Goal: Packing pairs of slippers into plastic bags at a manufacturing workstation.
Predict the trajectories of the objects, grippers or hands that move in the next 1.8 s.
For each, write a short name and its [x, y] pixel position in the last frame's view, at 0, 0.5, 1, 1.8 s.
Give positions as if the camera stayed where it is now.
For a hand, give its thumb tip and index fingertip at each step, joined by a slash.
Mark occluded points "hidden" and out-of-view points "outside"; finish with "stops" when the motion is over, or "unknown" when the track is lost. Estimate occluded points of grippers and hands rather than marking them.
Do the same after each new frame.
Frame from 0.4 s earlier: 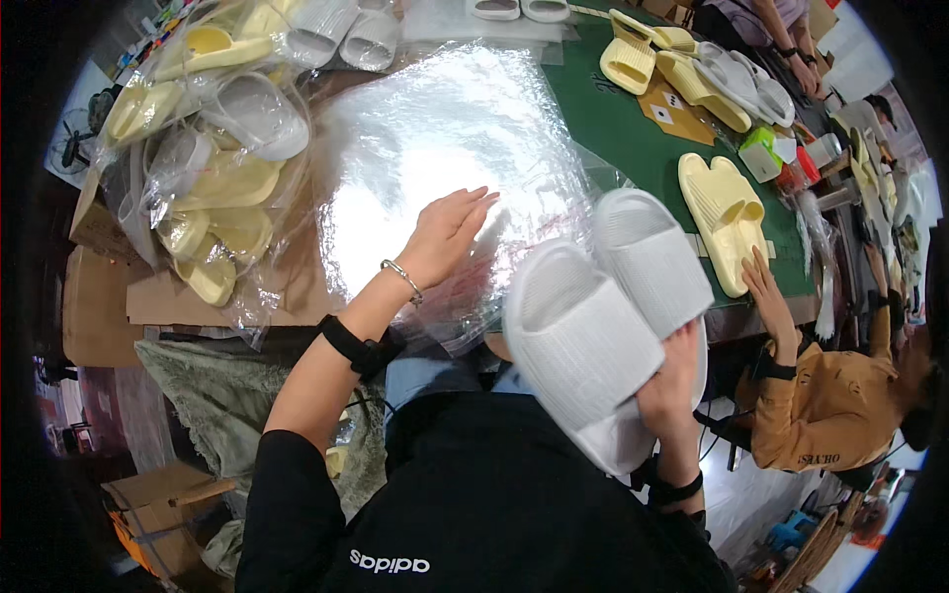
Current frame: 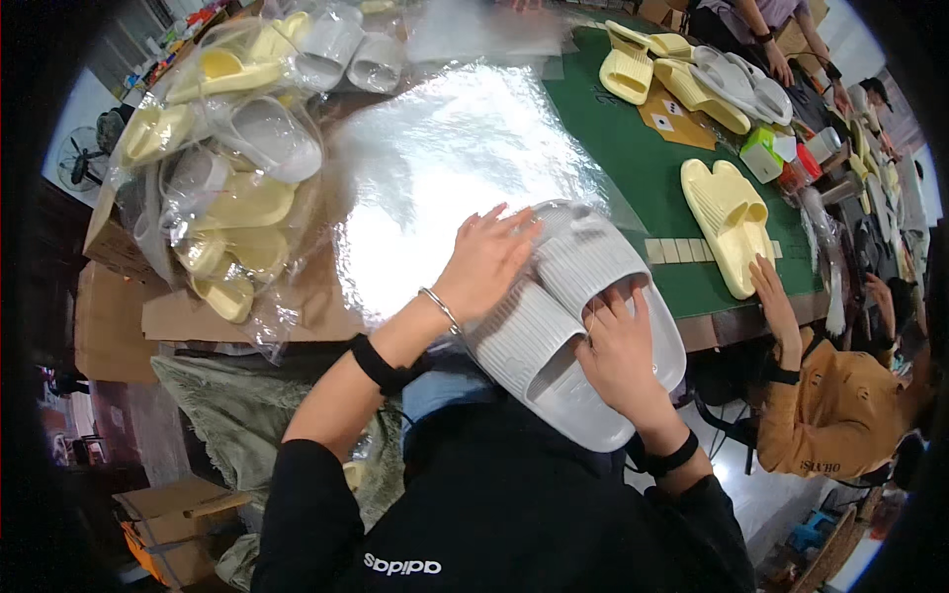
pair of white slippers: [575, 323] [520, 196] [522, 173] [165, 28]
clear plastic bag: [489, 208] [526, 194] [541, 206] [157, 29]
left hand: [525, 247]/[537, 225] [587, 318]/[608, 280] [490, 278]/[423, 229] [129, 84]/[136, 75]
right hand: [579, 339]/[583, 309] [536, 238]/[541, 215] [561, 214]/[572, 182] [392, 220]/[365, 150]

